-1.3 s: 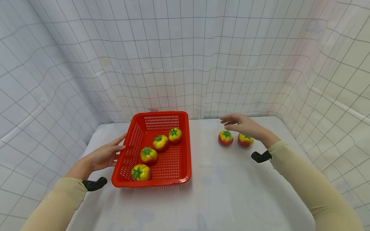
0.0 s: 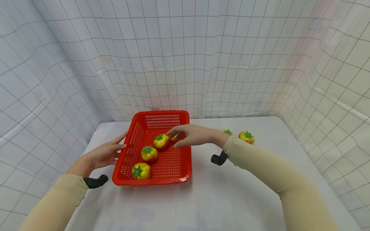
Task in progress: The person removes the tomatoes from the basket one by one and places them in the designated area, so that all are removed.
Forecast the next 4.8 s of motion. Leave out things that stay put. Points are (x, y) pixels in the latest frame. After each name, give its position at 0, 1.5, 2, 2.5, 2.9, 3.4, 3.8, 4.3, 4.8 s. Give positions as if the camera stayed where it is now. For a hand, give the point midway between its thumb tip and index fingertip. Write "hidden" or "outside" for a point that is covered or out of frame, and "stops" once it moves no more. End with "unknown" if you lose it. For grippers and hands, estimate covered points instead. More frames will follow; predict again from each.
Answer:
red and yellow tomato: (142, 171) (142, 171) (142, 171) (140, 171) (139, 173) (139, 172) (140, 171) (144, 166) (147, 160)
right hand: (165, 142) (137, 164) (134, 168) (134, 172) (133, 174) (132, 174) (134, 174) (138, 167) (141, 161)

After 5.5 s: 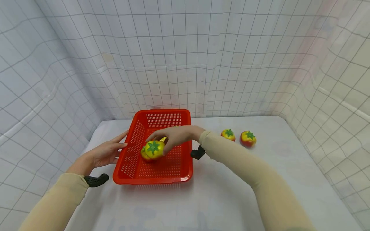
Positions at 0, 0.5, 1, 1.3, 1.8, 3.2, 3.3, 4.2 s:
red and yellow tomato: (155, 150) (164, 142) (172, 139) (180, 133) (191, 128) (230, 124) (233, 124) (255, 126)
right hand: (150, 149) (159, 142) (167, 138) (174, 133) (185, 128) (225, 124) (228, 124) (249, 125)

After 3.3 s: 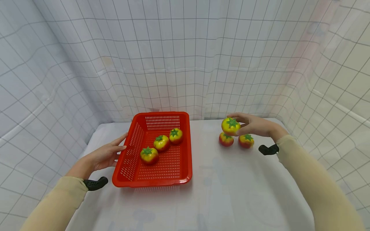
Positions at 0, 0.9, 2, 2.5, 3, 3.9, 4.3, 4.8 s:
red and yellow tomato: (231, 126) (252, 127) (265, 132) (267, 135) (267, 139) stops
right hand: (226, 126) (247, 127) (260, 131) (262, 134) (261, 136) stops

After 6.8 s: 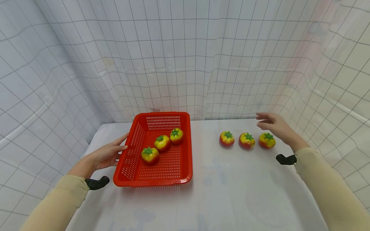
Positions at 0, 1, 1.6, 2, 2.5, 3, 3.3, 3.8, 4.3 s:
right hand: (251, 119) (205, 124) (182, 125) (172, 126) (160, 135) (150, 140) (146, 144) (142, 150) (142, 154)

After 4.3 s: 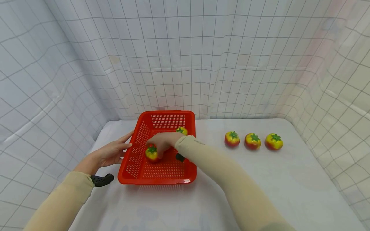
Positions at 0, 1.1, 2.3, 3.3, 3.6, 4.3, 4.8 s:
red and yellow tomato: (153, 154) (149, 162) (149, 158) (155, 151) (157, 150) (164, 142) (174, 137)
right hand: (146, 152) (142, 162) (144, 159) (150, 152) (152, 151) (159, 142) (169, 137)

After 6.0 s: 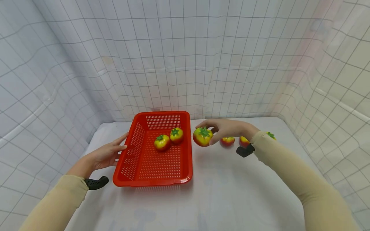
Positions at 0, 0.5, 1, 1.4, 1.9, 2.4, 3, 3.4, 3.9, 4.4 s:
red and yellow tomato: (203, 137) (213, 144) (219, 154) (222, 159) (227, 163) (230, 163) stops
right hand: (197, 137) (207, 143) (215, 154) (217, 159) (222, 162) (224, 162) stops

